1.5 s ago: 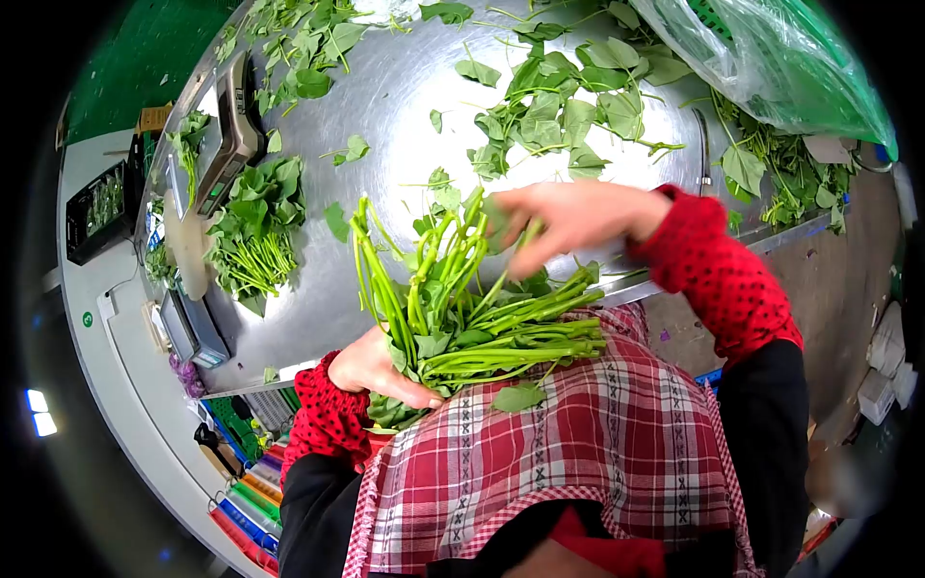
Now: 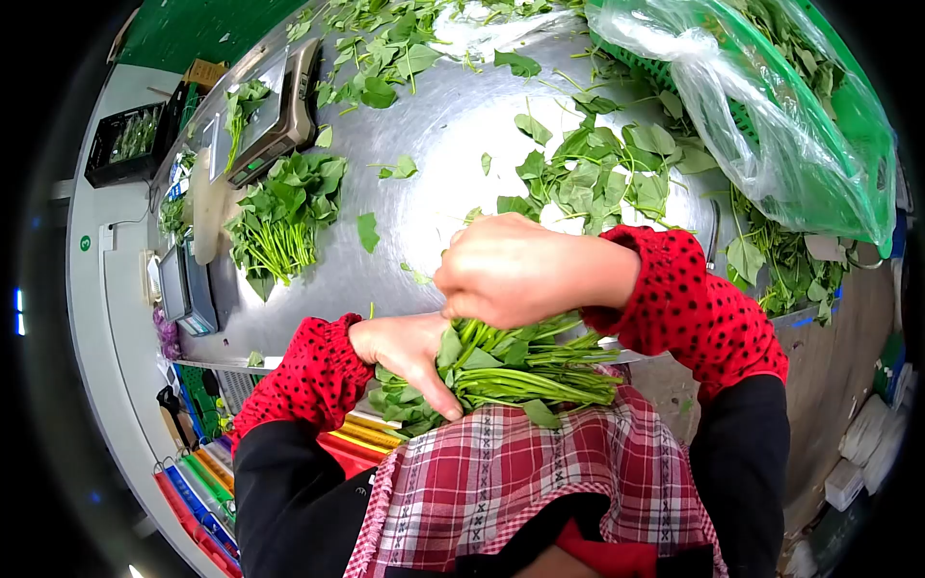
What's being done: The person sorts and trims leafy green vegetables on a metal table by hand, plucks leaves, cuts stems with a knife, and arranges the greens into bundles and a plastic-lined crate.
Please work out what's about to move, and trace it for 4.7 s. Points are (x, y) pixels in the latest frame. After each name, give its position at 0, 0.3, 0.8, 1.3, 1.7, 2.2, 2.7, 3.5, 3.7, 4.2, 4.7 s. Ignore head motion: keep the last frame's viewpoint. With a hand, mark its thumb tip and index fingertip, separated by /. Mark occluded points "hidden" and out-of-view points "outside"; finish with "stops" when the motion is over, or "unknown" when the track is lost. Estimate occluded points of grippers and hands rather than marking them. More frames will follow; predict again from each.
bunch of leafy green stems: (488, 364) (487, 345) (495, 347) (502, 355) (499, 354) (496, 345) (483, 347) stops
single leafy green stem: hidden hidden hidden hidden hidden hidden hidden hidden hidden (519, 282) (628, 173)
left hand: (453, 424)/(507, 377) (450, 414)/(490, 371) (459, 412)/(494, 369) (462, 417)/(498, 381) (461, 414)/(490, 387) (458, 410)/(497, 372) (443, 419)/(487, 351) (448, 415)/(486, 345) (451, 410)/(484, 313) (455, 416)/(497, 346) (452, 413)/(496, 342)
right hand: (488, 313)/(485, 288) (554, 167)/(565, 161) (555, 240)/(557, 232) (490, 275)/(461, 266) (512, 275)/(514, 268) (515, 253)/(507, 246) (577, 180)/(567, 156) (507, 333)/(464, 291) (484, 349)/(457, 322) (507, 323)/(514, 299) (617, 136)/(633, 152)

